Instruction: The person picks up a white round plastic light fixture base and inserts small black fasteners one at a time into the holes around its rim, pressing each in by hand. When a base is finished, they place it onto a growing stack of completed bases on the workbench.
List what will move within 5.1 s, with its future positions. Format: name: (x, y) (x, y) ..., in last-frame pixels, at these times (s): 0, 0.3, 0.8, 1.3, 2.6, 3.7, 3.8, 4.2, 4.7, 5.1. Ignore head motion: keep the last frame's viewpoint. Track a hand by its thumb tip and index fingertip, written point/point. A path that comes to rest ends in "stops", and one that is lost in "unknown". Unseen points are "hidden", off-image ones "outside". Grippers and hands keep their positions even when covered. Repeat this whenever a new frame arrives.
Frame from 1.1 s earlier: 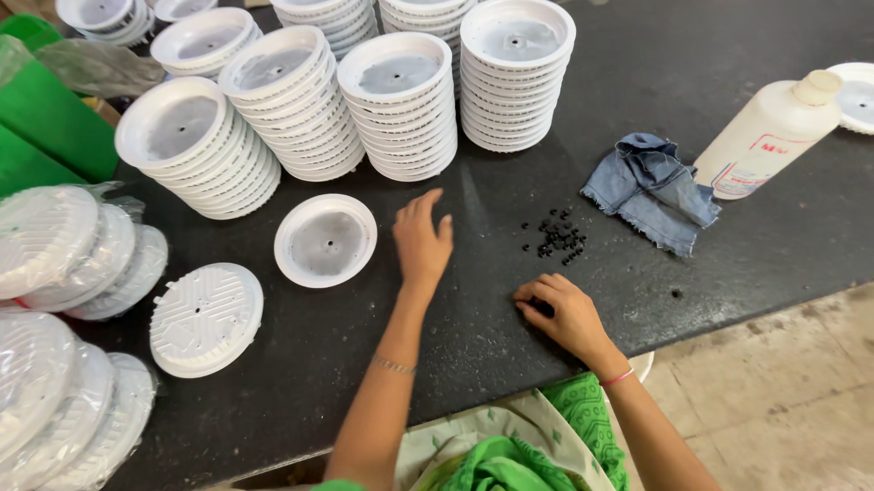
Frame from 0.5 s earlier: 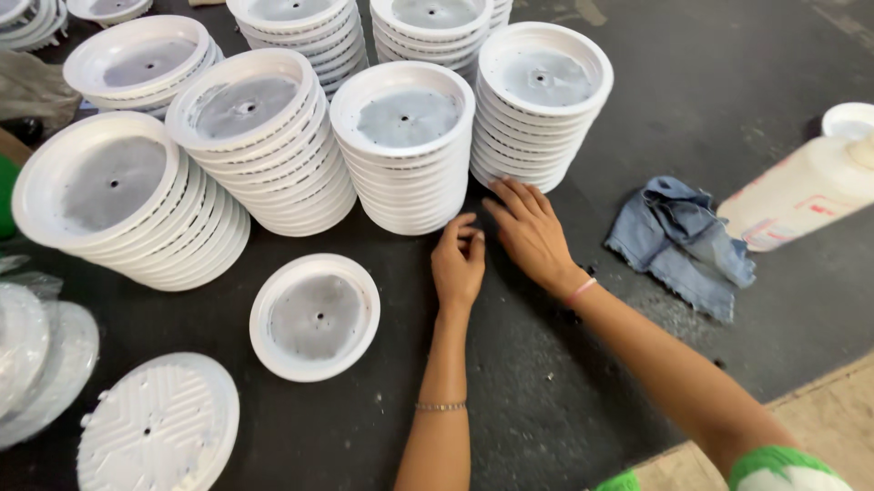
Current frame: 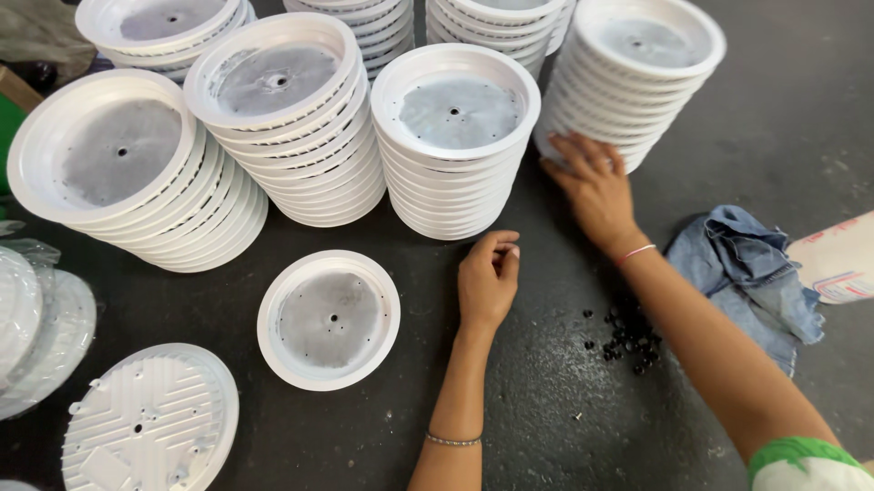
stack of white round fixture bases: (625, 85) (681, 54) (703, 24) (744, 10) stops
stack of white round fixture bases: (453, 143) (453, 143) (453, 143) (451, 140) (568, 129) (647, 46) (650, 42) (667, 33) (700, 24) (704, 10)
left hand: (515, 251)/(515, 234) (519, 250)/(520, 236) (511, 240)/(509, 229) (446, 222)/(393, 209) (432, 238)/(420, 217) (449, 238)/(443, 220) (450, 238)/(445, 220) (453, 239)/(448, 222) (458, 237)/(455, 220) (462, 234)/(458, 218)
right hand: (565, 182)/(544, 160) (612, 125)/(595, 111) (638, 92)/(626, 74) (505, 107)/(511, 68) (496, 209)/(485, 169) (581, 129)/(564, 97) (579, 124)/(565, 92) (590, 99)/(581, 68) (635, 79)/(621, 54) (632, 66)/(626, 42)

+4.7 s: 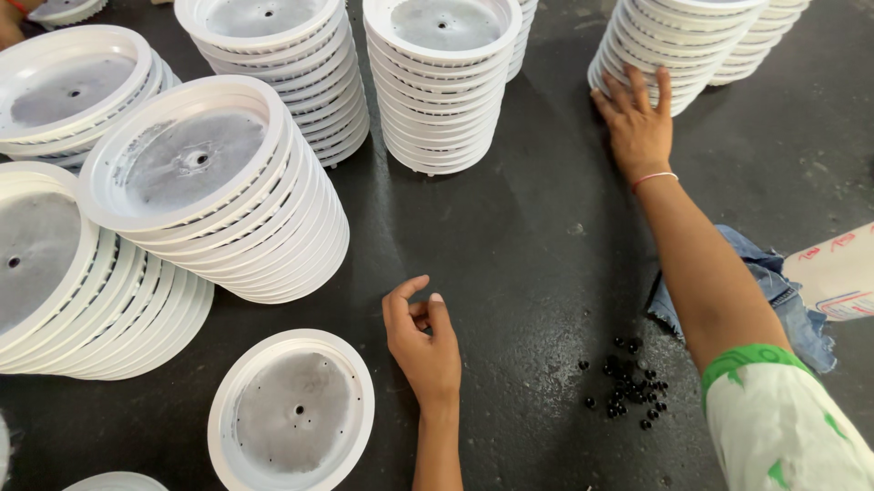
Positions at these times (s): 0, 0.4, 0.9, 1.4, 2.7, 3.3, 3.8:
stack of white round fixture bases: (672, 44) (675, 29) (658, 60) stops
stack of white round fixture bases: (440, 75) (440, 75) (440, 75) (446, 78) (617, 70) (739, 110) (791, 110)
right hand: (605, 100)/(587, 74) (600, 87)/(591, 62) (422, 195)/(410, 178) (392, 159)/(391, 126) (512, 129)/(521, 103) (615, 173)/(607, 139) (692, 191)/(731, 155)

